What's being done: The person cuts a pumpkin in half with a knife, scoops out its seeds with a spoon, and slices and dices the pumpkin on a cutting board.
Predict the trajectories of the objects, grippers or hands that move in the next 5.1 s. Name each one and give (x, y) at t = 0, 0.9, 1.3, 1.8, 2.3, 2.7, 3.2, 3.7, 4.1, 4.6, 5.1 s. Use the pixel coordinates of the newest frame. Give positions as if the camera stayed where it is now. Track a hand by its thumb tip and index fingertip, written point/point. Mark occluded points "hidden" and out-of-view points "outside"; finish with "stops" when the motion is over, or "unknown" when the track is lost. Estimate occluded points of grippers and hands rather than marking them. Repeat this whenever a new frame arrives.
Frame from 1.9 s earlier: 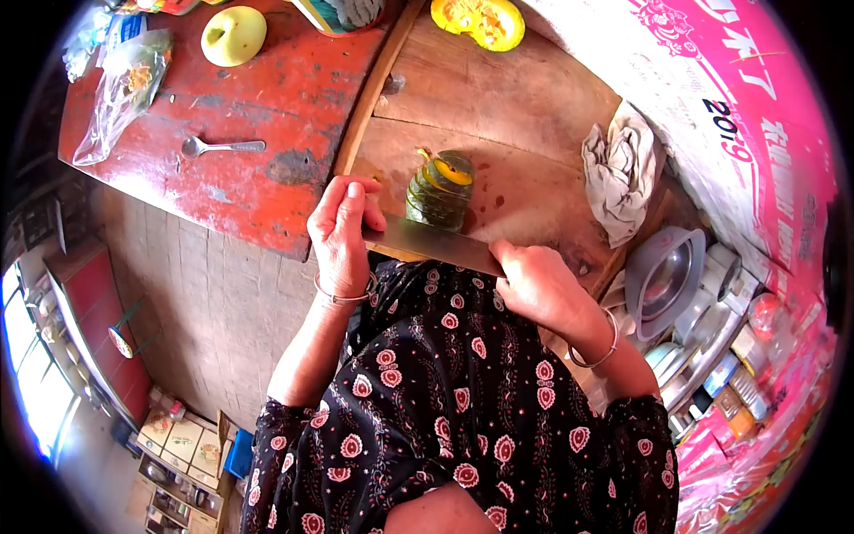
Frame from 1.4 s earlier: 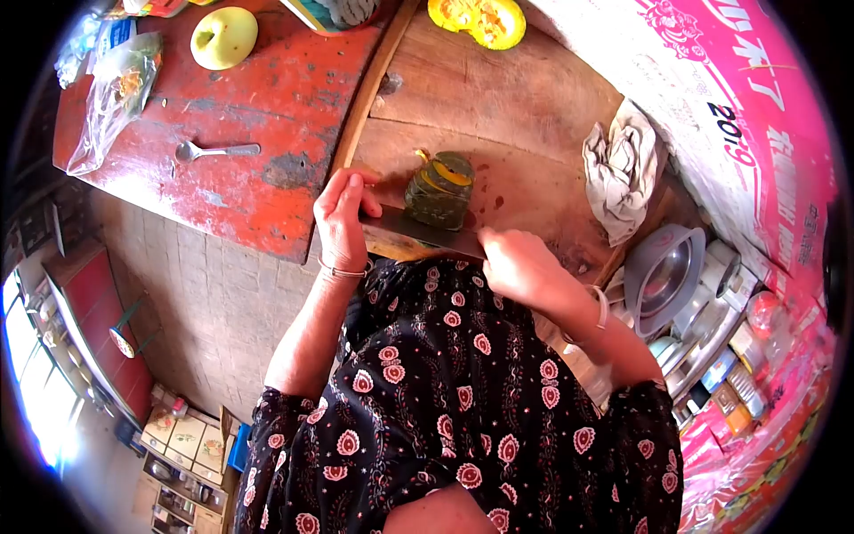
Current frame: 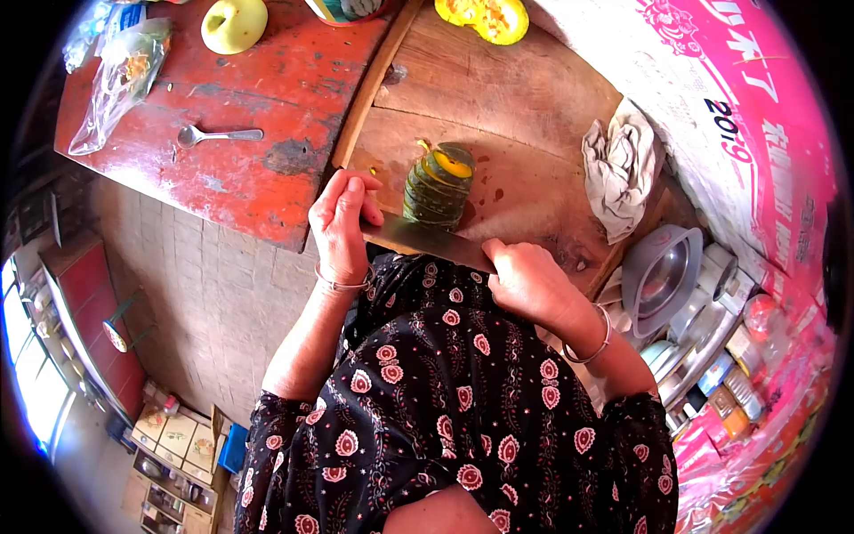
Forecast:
kitchen knife: (430, 240) (424, 262) (425, 257) (421, 247) (417, 259) (417, 264) (418, 263) (418, 261) (416, 260) (419, 248) (500, 199)
left hand: (355, 178)/(377, 186) (342, 203)/(366, 209) (349, 201)/(370, 209) (351, 189)/(370, 198) (335, 205)/(357, 210) (341, 215)/(360, 221) (342, 216)/(361, 220) (343, 212)/(363, 218) (341, 209)/(363, 218) (352, 196)/(371, 200) (413, 268)/(415, 216)
right hand: (500, 271)/(501, 264) (493, 286)/(494, 276) (493, 283)/(489, 269) (487, 273)/(484, 263) (487, 281)/(487, 270) (486, 286)/(486, 277) (489, 285)/(488, 277) (488, 285)/(487, 276) (483, 285)/(483, 275) (474, 270)/(473, 255) (525, 267)/(523, 249)

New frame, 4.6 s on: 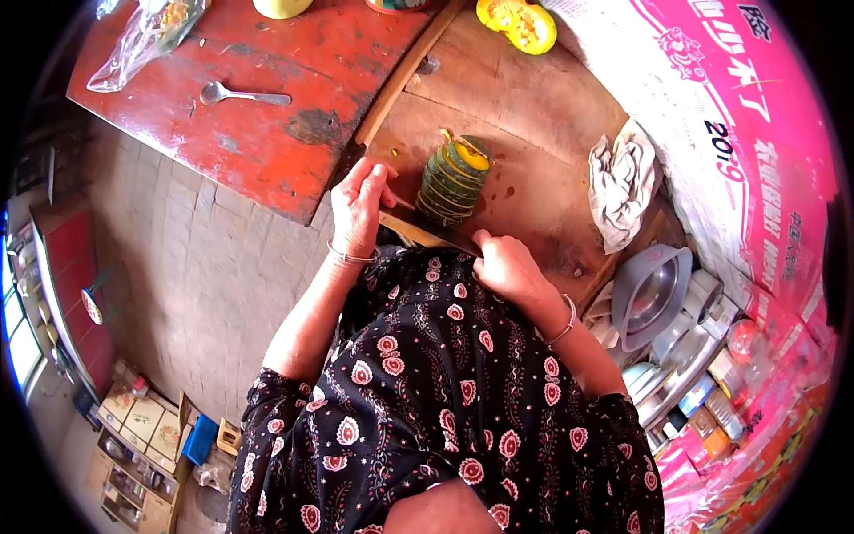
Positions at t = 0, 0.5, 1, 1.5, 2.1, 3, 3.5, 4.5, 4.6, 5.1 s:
kitchen knife: (432, 231) (515, 191) (547, 191) (547, 196) (569, 201) (544, 206) (538, 196) (565, 202) (556, 201) (551, 209)
sliced green pumpkin half: (452, 182) (453, 189) (461, 166) (453, 134) stops
left hand: (377, 167)/(393, 176) (423, 251)/(437, 195) (447, 214)/(485, 161) (460, 169)/(479, 111) (519, 194)/(549, 189) (554, 116)/(550, 109) (540, 109)/(540, 117) (524, 208)/(530, 186) (529, 208)/(531, 183) (558, 136)/(548, 139)
right hand: (481, 261)/(480, 247) (533, 258)/(532, 242) (545, 260)/(542, 244) (542, 263)/(540, 250) (556, 264)/(556, 252) (554, 251)/(551, 245) (551, 241)/(546, 234) (559, 250)/(562, 244) (556, 250)/(560, 248) (550, 248)/(554, 251)

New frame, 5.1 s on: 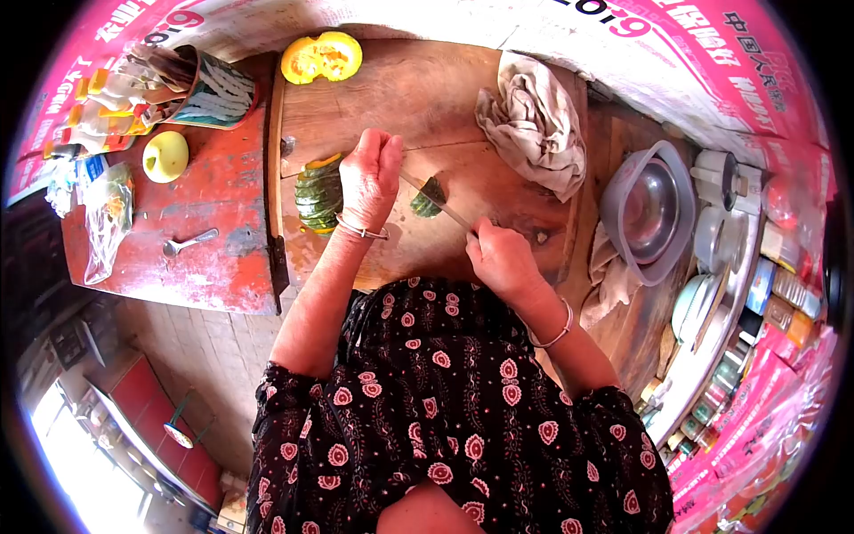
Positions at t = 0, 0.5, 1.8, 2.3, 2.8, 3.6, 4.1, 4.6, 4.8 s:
kitchen knife: (440, 204) (438, 207) (436, 217) (443, 220) (440, 189) (477, 175) (457, 177) (473, 210) (461, 206)
crumpled beige cloth: (532, 124) (532, 124) (522, 111) (632, 173) (624, 182) stops
green pumpkin end piece: (428, 199) (428, 199) (428, 199) (428, 199) (428, 199) (465, 178) (467, 167) stops
curved pumpkin slice: hidden hidden hidden hidden hidden (425, 199) (429, 206) (455, 202) (455, 202)
curved pumpkin slice: hidden hidden hidden hidden hidden (395, 172) (395, 177) (370, 163) (360, 158)
left hand: (395, 139)/(392, 146) (399, 144)/(393, 148) (382, 146)/(388, 152) (383, 141)/(384, 150) (337, 181)/(328, 154) (420, 218)/(432, 193) (414, 225)/(418, 195) (394, 176)/(399, 154) (417, 158)/(411, 139)
right hand: (471, 238)/(480, 238) (468, 245)/(478, 243) (531, 155)/(543, 130) (588, 212)/(615, 181) (469, 237)/(477, 236) (505, 224)/(512, 228) (489, 228)/(494, 230) (512, 243)/(514, 241) (508, 243)/(513, 243)

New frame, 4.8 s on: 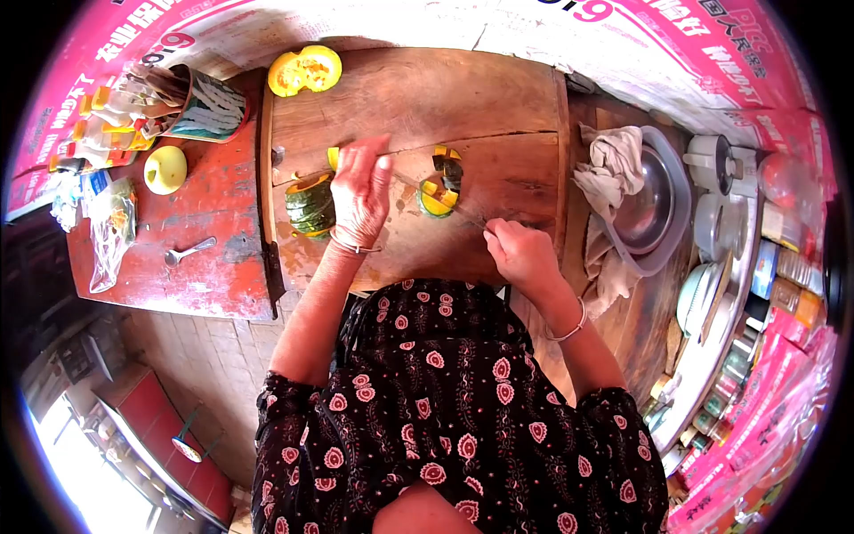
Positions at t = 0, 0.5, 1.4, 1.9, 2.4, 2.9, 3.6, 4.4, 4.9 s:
kitchen knife: (442, 202) (448, 202) (439, 208) (451, 190) (445, 200) (411, 182) (404, 177) (410, 206) (438, 180)
curved pumpkin slice: (340, 160) (340, 160) (340, 160) (340, 160) (340, 160) (340, 160) (340, 160) (337, 166) (399, 195)
left hand: (391, 155)/(386, 138) (398, 153)/(409, 146) (389, 159)/(405, 157) (393, 171)/(396, 157) (429, 223)/(421, 204) (427, 225)/(421, 209) (420, 224)/(416, 206) (354, 191)/(353, 176) (406, 228)/(411, 215)
right hand: (491, 236)/(496, 235) (491, 231)/(499, 231) (484, 236)/(490, 239) (487, 233)/(496, 236) (476, 232)/(490, 237) (458, 217)/(467, 216) (446, 215)/(458, 215) (449, 244)/(464, 243) (473, 221)/(488, 223)

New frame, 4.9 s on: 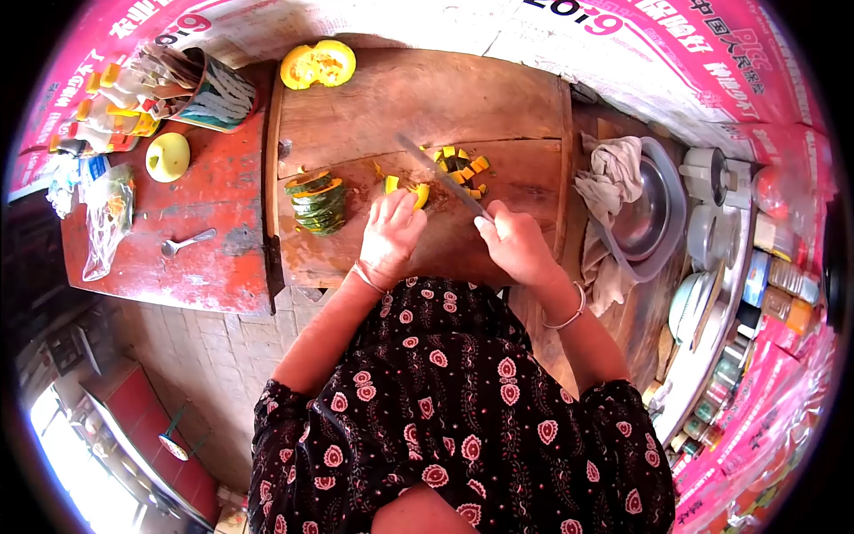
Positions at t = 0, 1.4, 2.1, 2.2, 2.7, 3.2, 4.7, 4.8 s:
kitchen knife: (447, 180) (409, 191) (409, 195) (409, 195) (407, 211) (415, 196) (414, 224) (411, 225)
curved pumpkin slice: (407, 194) (405, 198) (405, 198) (405, 198) (405, 198) (405, 198) (403, 220) (402, 220)
left hand: (413, 226)/(419, 213) (365, 143)/(369, 146) (366, 148)/(366, 149) (368, 145)/(367, 144) (361, 158)/(362, 160) (366, 153)/(358, 143) (391, 233)/(387, 224) (388, 233)/(386, 224)
right hand: (480, 221)/(494, 224) (452, 225)/(457, 222) (448, 232)/(454, 228) (448, 234)/(456, 229) (448, 244)/(454, 237) (443, 228)/(455, 227) (457, 261)/(470, 260) (457, 264)/(468, 261)

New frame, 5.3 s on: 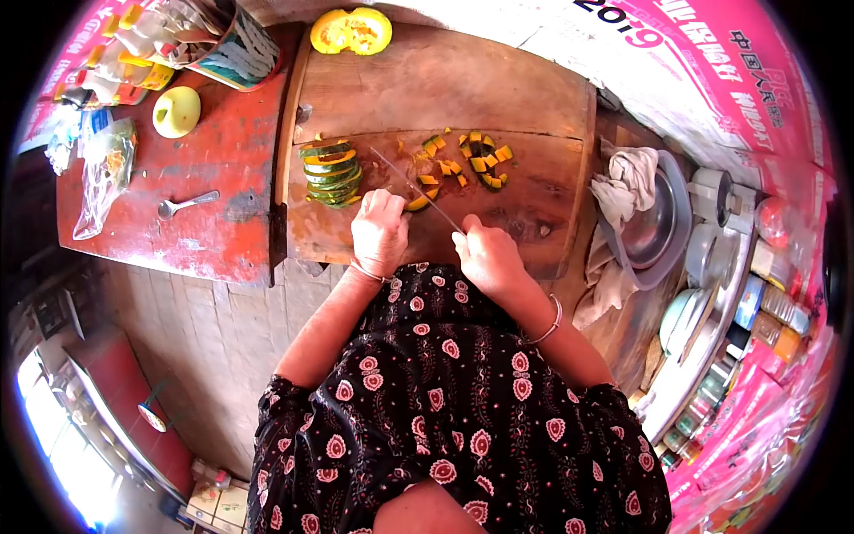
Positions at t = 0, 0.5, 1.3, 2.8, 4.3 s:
kitchen knife: (419, 191) (426, 170) (467, 164) (425, 163) (422, 167)
curved pumpkin slice: hidden hidden (329, 141) (433, 194) (431, 195)
left hand: (402, 216)/(401, 211) (413, 212)/(412, 202) (316, 144)/(317, 130) (420, 207)/(418, 171) (414, 208)/(413, 184)
right hand: (457, 239)/(468, 240) (452, 217)/(465, 219) (487, 213)/(496, 212) (475, 199)/(479, 198) (464, 216)/(469, 216)

